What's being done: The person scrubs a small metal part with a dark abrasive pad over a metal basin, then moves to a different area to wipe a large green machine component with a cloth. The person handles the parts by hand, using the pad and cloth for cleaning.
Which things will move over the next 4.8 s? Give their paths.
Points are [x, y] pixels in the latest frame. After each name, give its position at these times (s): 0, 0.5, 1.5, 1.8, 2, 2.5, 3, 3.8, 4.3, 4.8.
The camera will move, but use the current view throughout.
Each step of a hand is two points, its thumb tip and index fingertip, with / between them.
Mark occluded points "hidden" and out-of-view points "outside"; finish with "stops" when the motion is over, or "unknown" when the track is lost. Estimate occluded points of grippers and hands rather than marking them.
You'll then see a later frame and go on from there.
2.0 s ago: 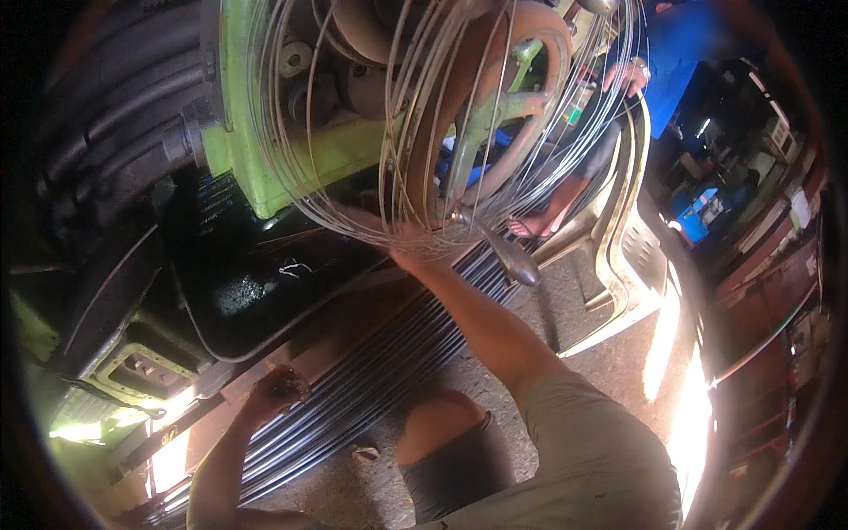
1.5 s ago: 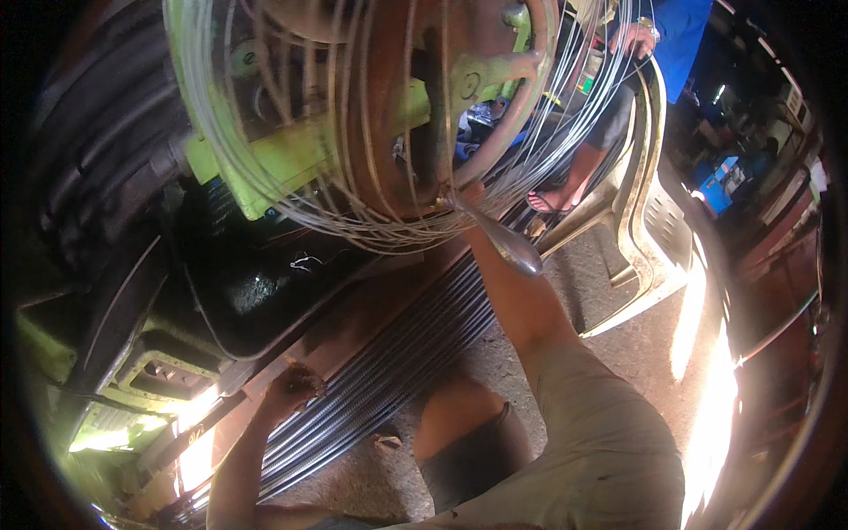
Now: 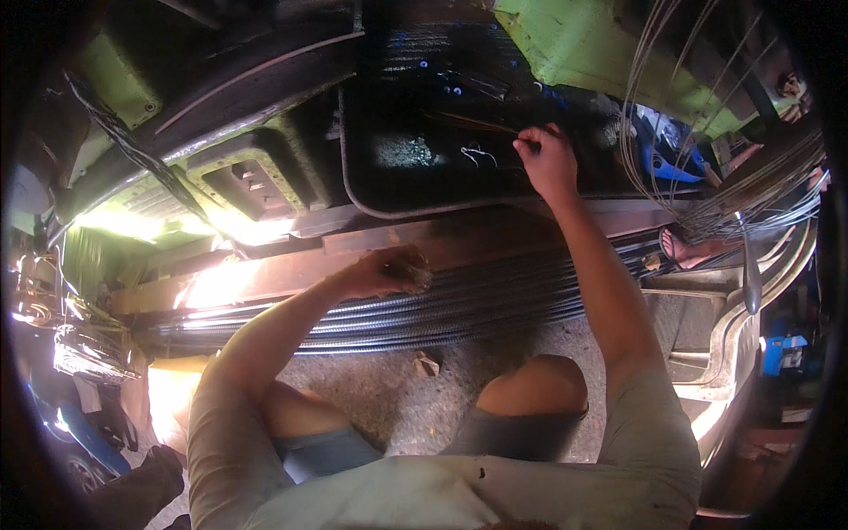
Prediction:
small oily clear plastic cup: [408, 270] [361, 286] [313, 314] [319, 309] [325, 305] [316, 317] [316, 322] [417, 277] [446, 283] [405, 263]
dark flat scrubbing pad: hidden hidden hidden hidden hidden hidden hidden [501, 103] [511, 132] [506, 129]
left hand: [414, 289]/[419, 262] [372, 304]/[370, 279] [323, 331]/[317, 311] [328, 326]/[322, 305] [335, 320]/[329, 300] [329, 332]/[325, 313] [328, 339]/[320, 318] [419, 297]/[423, 268] [442, 302]/[453, 267] [409, 283]/[414, 253]
right hand: [518, 140]/[523, 135] [517, 95]/[521, 92] [511, 81]/[512, 80] [507, 68]/[507, 66] [507, 72]/[512, 68] [504, 88]/[517, 88] [505, 82]/[514, 82] [516, 91]/[520, 88] [535, 121]/[533, 116] [494, 114]/[512, 107]

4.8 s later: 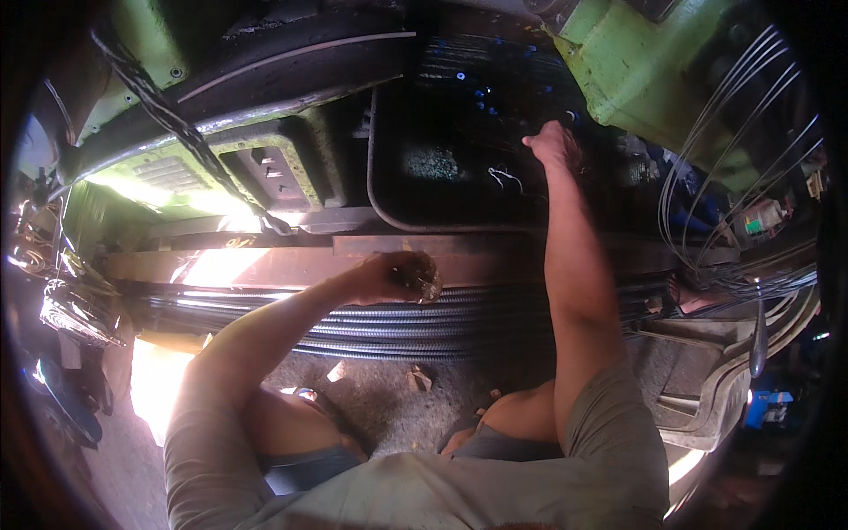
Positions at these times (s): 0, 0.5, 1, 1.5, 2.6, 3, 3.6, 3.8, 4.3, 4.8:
dark flat scrubbing pad: [534, 155] [530, 151] [527, 147] [530, 138] [539, 144] [537, 149] [563, 137] [558, 141] [538, 142] [540, 148]
right hand: [526, 139]/[545, 134] [525, 158]/[544, 142] [531, 160]/[542, 149] [539, 139]/[543, 137] [557, 155]/[561, 151] [553, 155]/[556, 151] [558, 130]/[562, 126] [556, 135]/[560, 131] [549, 128]/[553, 124] [551, 128]/[555, 126]

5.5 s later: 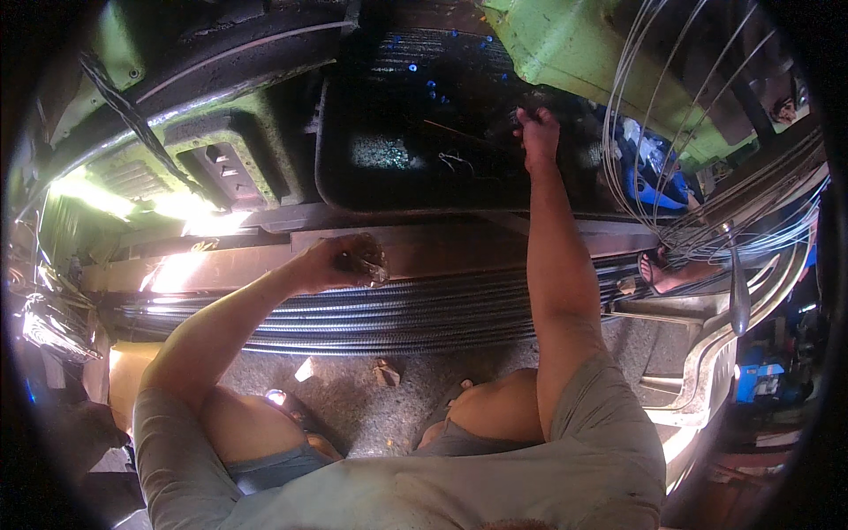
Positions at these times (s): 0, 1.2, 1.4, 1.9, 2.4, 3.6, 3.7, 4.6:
small oily clear plastic cup: [364, 261] [361, 266] [365, 260] [369, 261] [371, 272] [353, 276] [352, 275] [359, 274]
dark flat scrubbing pad: [514, 119] [553, 130] [590, 161] [504, 117] [508, 125] hidden hidden hidden
left hand: [368, 288]/[376, 247] [364, 287]/[372, 256] [367, 283]/[374, 244] [371, 281]/[378, 247] [371, 298]/[376, 266] [357, 298]/[361, 273] [356, 298]/[361, 273] [361, 294]/[368, 267]
right hand: [514, 113]/[526, 111] [566, 125]/[569, 123] [605, 149]/[606, 148] [506, 111]/[512, 101] [512, 133]/[510, 127] [433, 129]/[451, 119] [429, 135]/[446, 123] [495, 117]/[499, 111]

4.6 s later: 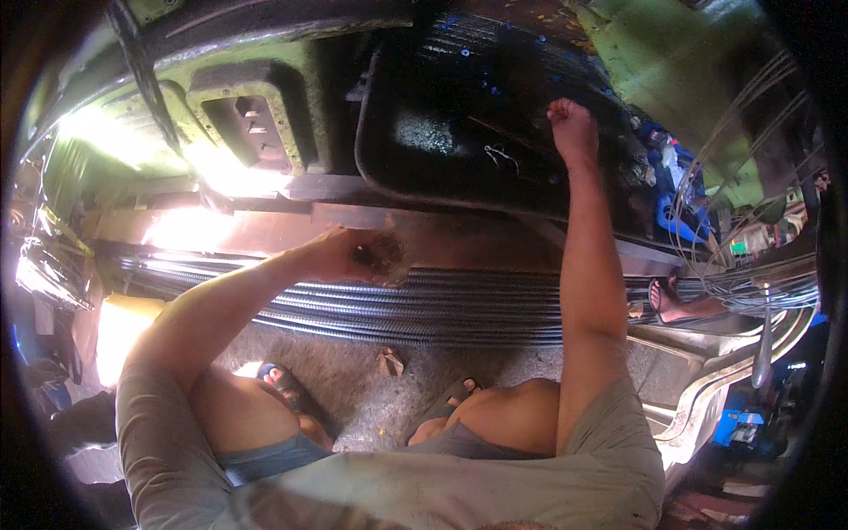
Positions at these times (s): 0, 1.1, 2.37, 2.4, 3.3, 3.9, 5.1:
small oily clear plastic cup: [382, 257] [388, 255] [400, 256] [403, 256] [394, 261] [399, 257] [404, 254]
left hand: [380, 278]/[391, 251] [387, 281]/[397, 252] [395, 277]/[402, 256] [395, 276]/[404, 257] [390, 282]/[401, 259] [394, 278]/[406, 255] [403, 271]/[415, 243]
right hand: [543, 117]/[547, 112] [527, 111]/[540, 98] [511, 491]/[520, 447] [508, 492]/[519, 450] [500, 114]/[494, 101] [534, 125]/[510, 105] [537, 148]/[541, 131]

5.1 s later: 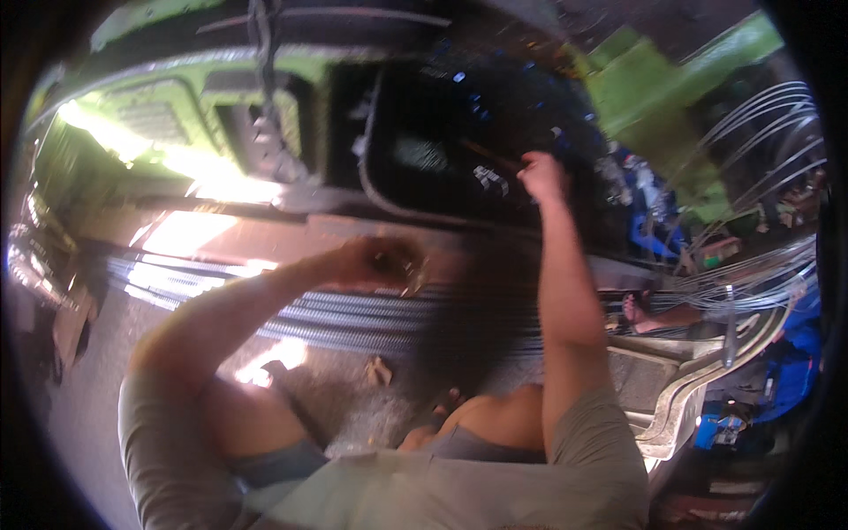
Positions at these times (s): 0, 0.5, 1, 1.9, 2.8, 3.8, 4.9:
small oily clear plastic cup: [401, 266] [460, 208] [430, 130] [387, 141] [402, 146] [395, 145] [435, 161]
dark flat scrubbing pad: hidden hidden hidden [558, 191] [474, 165] [436, 157] [525, 141]
left hand: [400, 282]/[411, 256] [467, 230]/[470, 201] [441, 155]/[418, 125] [423, 151]/[404, 122] [432, 156]/[419, 134] [407, 132]/[410, 111] [424, 165]/[433, 153]
right hand: [523, 171]/[527, 154] [537, 149]/[542, 137] [465, 162]/[473, 110] [565, 184]/[569, 187] [487, 164]/[488, 167] [437, 170]/[443, 144] [527, 143]/[540, 134]

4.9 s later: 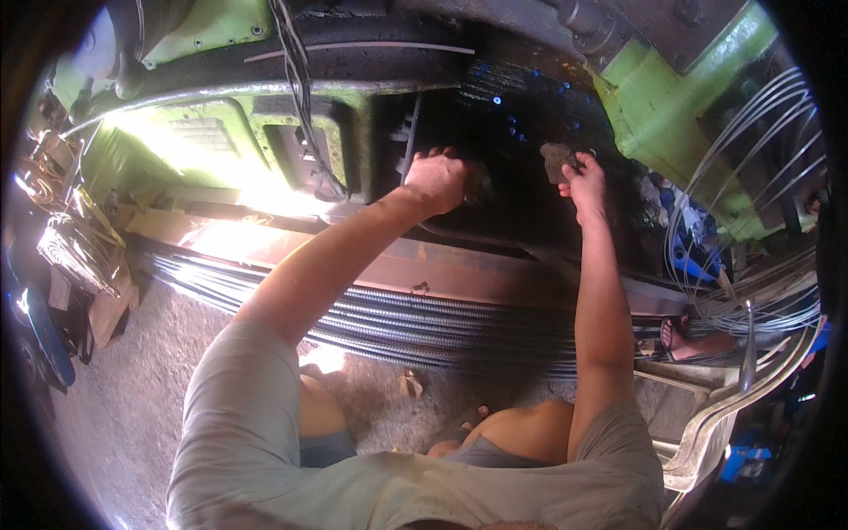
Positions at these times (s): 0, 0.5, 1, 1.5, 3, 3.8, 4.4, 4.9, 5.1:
small oily clear plastic cup: [469, 183] [468, 183] [466, 182] [464, 185] [454, 183] stops
dark flat scrubbing pad: [558, 162] [507, 132] [511, 142] [525, 146] [528, 114] [500, 146] [581, 160] [517, 147] [526, 144]
left hand: [459, 187]/[467, 175] [451, 182]/[453, 178] [454, 183]/[460, 176] [446, 184]/[452, 179] [435, 187]/[441, 176] [441, 186]/[446, 179] [427, 185]/[433, 177] [430, 187]/[430, 186] [431, 186]/[436, 182]
right hand: [559, 164]/[572, 154] [520, 130]/[514, 117] [522, 150]/[520, 144] [539, 149]/[540, 144] [538, 114]/[538, 108] [516, 150]/[515, 144] [586, 164]/[589, 160] [525, 151]/[529, 148] [537, 146]/[539, 143]

